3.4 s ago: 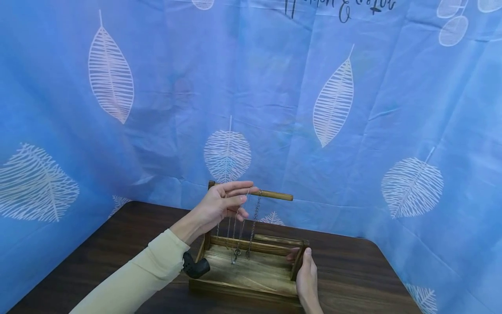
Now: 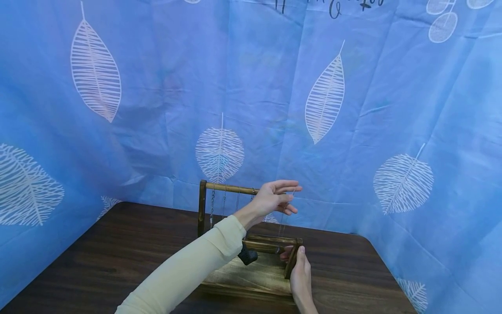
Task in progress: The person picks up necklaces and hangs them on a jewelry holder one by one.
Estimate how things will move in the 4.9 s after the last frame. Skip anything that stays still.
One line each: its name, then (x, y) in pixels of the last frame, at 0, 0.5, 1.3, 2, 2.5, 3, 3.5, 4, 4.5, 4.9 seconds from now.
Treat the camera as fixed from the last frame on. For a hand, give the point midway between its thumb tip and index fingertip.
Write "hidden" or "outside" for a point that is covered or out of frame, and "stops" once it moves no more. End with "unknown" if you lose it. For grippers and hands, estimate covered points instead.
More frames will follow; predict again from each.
thin silver necklace with small pendant: (282, 224) (279, 224) (270, 223) (263, 222) (260, 222) (258, 224) (265, 225) stops
left hand: (304, 190) (302, 189) (291, 188) (283, 186) (279, 191) (276, 204) (277, 211) (265, 206) (243, 225) (239, 253)

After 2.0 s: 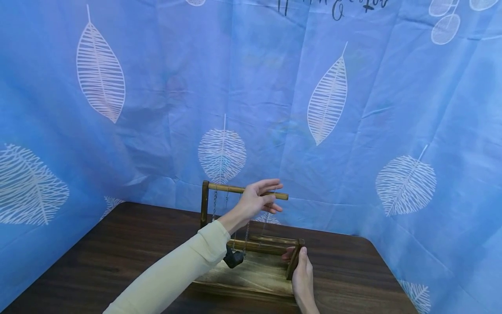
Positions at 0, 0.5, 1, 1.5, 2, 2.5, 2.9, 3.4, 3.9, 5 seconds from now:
left hand: (285, 188) (282, 192) (278, 206) (279, 212) (268, 207) (245, 226) (241, 254) (246, 272) (250, 280) (265, 290)

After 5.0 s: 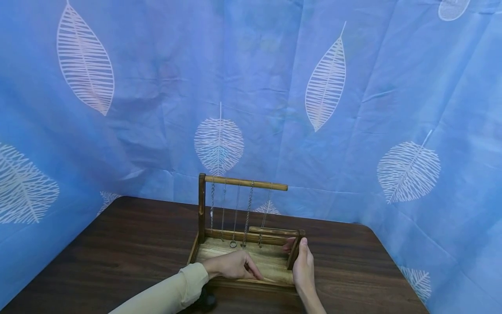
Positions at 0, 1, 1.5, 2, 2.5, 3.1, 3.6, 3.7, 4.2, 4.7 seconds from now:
gold chain necklace: hidden (262, 279) (263, 278) (264, 278) (268, 270) (274, 251) (284, 233) (285, 231) (280, 231) (248, 227)
left hand: (265, 280) (269, 281) (271, 274) (272, 267) (277, 257) (286, 235) (295, 218) (295, 217) (291, 217) (259, 212)

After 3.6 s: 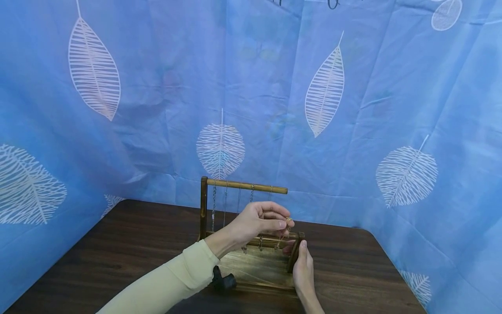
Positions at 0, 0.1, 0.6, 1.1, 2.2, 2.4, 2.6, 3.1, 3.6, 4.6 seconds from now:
gold chain necklace: (284, 234) (284, 232) (280, 232) (249, 228) (244, 211) (247, 212) (254, 210) (278, 210) (291, 211) (287, 211)
left hand: (294, 220) (294, 218) (290, 218) (259, 214) (250, 201) (254, 199) (260, 198) (286, 199) (300, 199) (304, 190)

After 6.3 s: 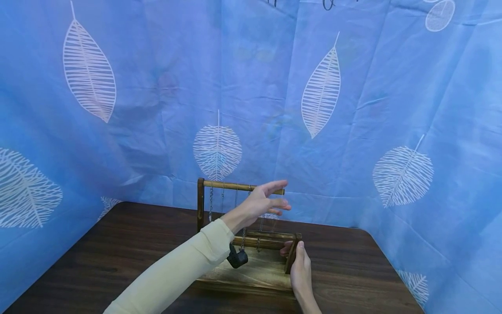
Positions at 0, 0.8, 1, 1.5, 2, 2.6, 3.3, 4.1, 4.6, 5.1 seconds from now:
gold chain necklace: (272, 219) (274, 228) (276, 228) (272, 235) (271, 249) stops
left hand: (295, 191) (291, 214) (291, 215) (291, 213) (292, 211) (298, 225) (270, 265) (197, 237) (200, 241) (201, 242)
right hand: (299, 241) (299, 242) (300, 241) (299, 242) (299, 242) (299, 241) (303, 229) unknown

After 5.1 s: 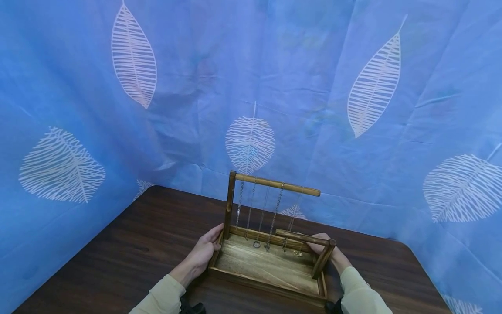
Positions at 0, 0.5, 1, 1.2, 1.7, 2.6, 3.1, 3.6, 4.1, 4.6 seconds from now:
gold chain necklace: (300, 253) (300, 253) (300, 253) (300, 253) (300, 253) (297, 239) (296, 237) (295, 235) (302, 258) (303, 270)
left hand: (228, 236) (227, 235) (235, 232) (254, 241) (298, 256) (310, 252) (310, 248) (310, 248) (314, 261) (314, 262)
right hand: (310, 244) (308, 241) (323, 241) (331, 236) (342, 242) (334, 249) stops

